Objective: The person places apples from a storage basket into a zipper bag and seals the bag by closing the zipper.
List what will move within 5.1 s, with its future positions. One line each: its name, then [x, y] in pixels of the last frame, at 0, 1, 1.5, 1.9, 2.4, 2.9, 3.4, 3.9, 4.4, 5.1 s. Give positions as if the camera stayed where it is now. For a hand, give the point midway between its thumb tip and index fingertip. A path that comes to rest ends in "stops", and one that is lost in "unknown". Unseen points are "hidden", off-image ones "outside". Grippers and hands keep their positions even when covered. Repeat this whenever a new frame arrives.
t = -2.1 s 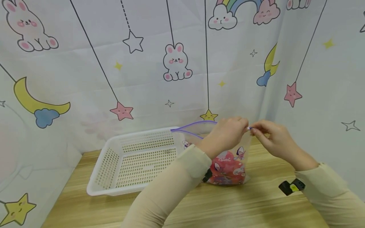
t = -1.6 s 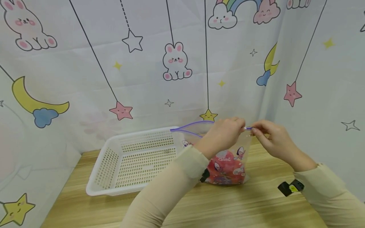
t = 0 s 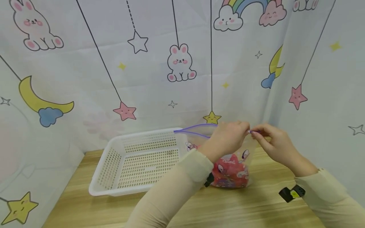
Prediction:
left hand: [243, 133] [238, 135] [236, 135] [234, 134] [232, 135] [229, 135] [227, 135] [225, 136] [222, 136] [219, 136]
right hand: [249, 133] [252, 136] [253, 136] [254, 136] stops

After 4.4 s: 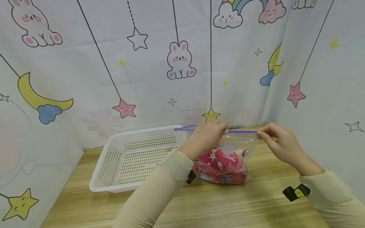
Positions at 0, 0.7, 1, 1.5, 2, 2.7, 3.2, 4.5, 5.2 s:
left hand: [222, 133] [218, 133] [215, 133] [213, 133] [211, 132] [208, 132] [202, 131] [194, 131] [189, 131]

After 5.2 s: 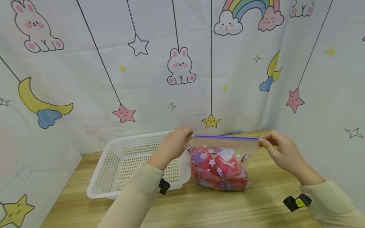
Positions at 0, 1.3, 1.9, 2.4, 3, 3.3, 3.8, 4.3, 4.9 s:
left hand: [189, 136] [181, 136] [178, 136] [176, 136] [176, 136] [178, 136] [183, 142] [180, 137] [182, 146]

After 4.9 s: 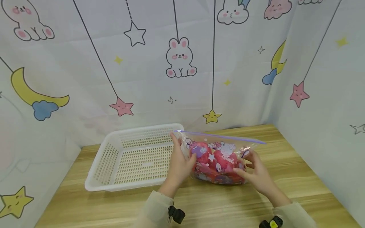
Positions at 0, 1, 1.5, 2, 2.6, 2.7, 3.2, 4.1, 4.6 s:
clear zipper bag with apples: [219, 159] [219, 155] [219, 152] [218, 151] [218, 150] [218, 150] [218, 152] [217, 158] hidden
left hand: [181, 141] [206, 162] [207, 166] [202, 166] [202, 166] [202, 166] [204, 169] [207, 173] unknown

